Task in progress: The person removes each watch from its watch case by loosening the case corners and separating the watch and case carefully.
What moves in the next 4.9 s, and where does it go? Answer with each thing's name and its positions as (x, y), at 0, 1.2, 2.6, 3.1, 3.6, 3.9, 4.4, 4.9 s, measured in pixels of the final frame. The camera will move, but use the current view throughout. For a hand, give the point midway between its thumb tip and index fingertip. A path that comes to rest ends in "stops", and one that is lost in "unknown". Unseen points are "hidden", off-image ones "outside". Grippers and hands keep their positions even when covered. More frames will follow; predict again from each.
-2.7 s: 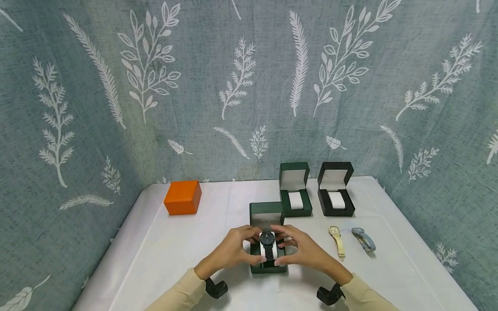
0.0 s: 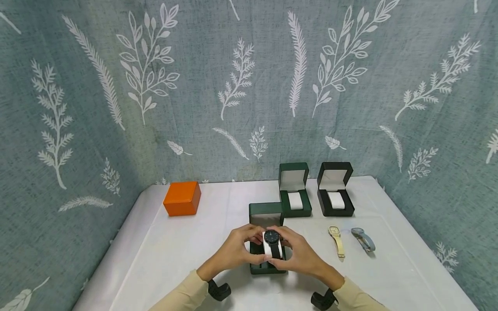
black wristwatch: (272, 238) (275, 239) (297, 238) (302, 238) (305, 236) stops
right hand: (261, 242) (265, 242) (288, 239) (292, 238) (295, 236) (297, 234) stops

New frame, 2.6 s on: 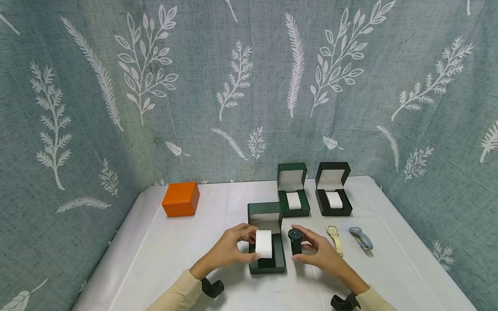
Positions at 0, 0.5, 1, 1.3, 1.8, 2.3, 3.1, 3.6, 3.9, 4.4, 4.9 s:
black wristwatch: (296, 238) (300, 237) (303, 236) (304, 235) (305, 238) (304, 239) (309, 238) stops
right hand: (286, 238) (291, 238) (294, 236) (296, 234) (297, 233) (297, 231) (300, 233) (287, 234) (279, 237) (271, 244) (269, 245)

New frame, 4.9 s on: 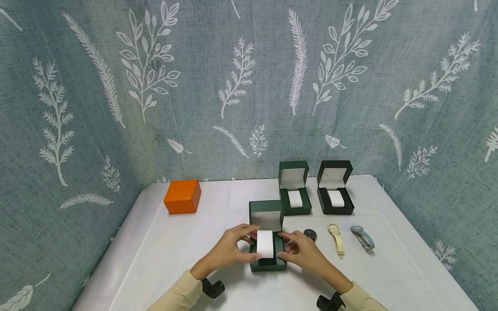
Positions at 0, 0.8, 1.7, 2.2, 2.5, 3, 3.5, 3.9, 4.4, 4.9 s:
white watch cushion: (265, 244) (268, 245) (267, 246) (268, 247) (268, 247) (268, 247) (268, 247) (263, 241) (256, 223) (255, 210)
open green watch box: (267, 234) (267, 234) (267, 234) (267, 234) (267, 234) (267, 235) (267, 235) (263, 229) (255, 211) (255, 199)
left hand: (255, 241) (259, 243) (259, 244) (258, 243) (248, 240) (245, 245) (247, 246) (243, 240) (237, 223) (236, 210)
right hand: (270, 243) (271, 243) (271, 242) (271, 242) (273, 242) (275, 249) (273, 250) (269, 244) (262, 226) (259, 213)

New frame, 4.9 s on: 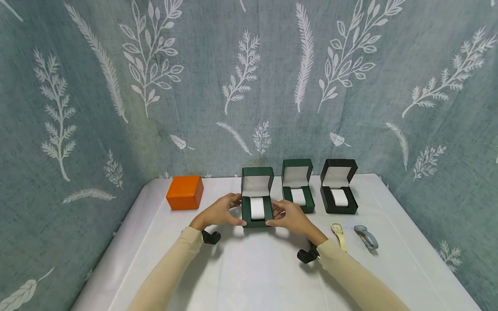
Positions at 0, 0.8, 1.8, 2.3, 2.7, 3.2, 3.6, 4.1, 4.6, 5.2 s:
white watch cushion: (258, 208) (256, 199) stops
left hand: (239, 208) (238, 199) (238, 198) (236, 200) (233, 209) (236, 232) (244, 248) (242, 246) (219, 223) (188, 197)
right hand: (262, 211) (259, 201) (258, 201) (258, 201) (266, 206) (271, 225) (276, 239) (275, 240) (265, 234) (239, 222)

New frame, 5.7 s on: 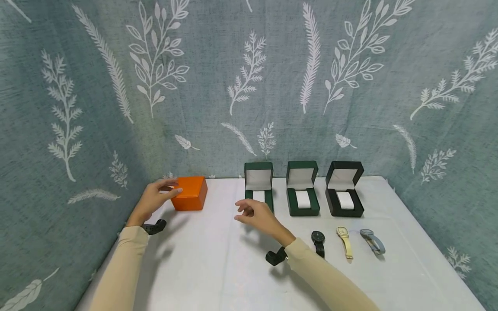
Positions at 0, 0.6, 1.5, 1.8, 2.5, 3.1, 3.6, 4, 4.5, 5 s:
orange watch box: (190, 194) (190, 194) (193, 195) (193, 195) (192, 199) (193, 204) (200, 211) (208, 216) (219, 228) (236, 235)
left hand: (173, 184) (173, 187) (172, 194) (174, 193) (174, 199) (175, 202) (181, 208) (189, 214) (202, 223) (216, 229)
right hand: (229, 211) (213, 206) (200, 203) (201, 202) (200, 205) (201, 210) (209, 219) (217, 226) (231, 239) (247, 247)

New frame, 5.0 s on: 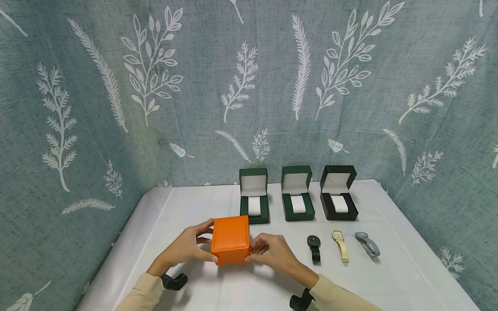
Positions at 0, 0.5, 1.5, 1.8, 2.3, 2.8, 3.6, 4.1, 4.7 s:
orange watch box: (231, 240) (248, 250) (263, 260) (263, 260) (263, 259) (258, 258) stops
left hand: (211, 236) (228, 245) (245, 255) (244, 254) (244, 254) (240, 253) (238, 257) stops
right hand: (243, 253) (259, 265) (276, 277) (276, 277) (274, 263) (266, 255) (261, 256) (262, 254) (262, 243)

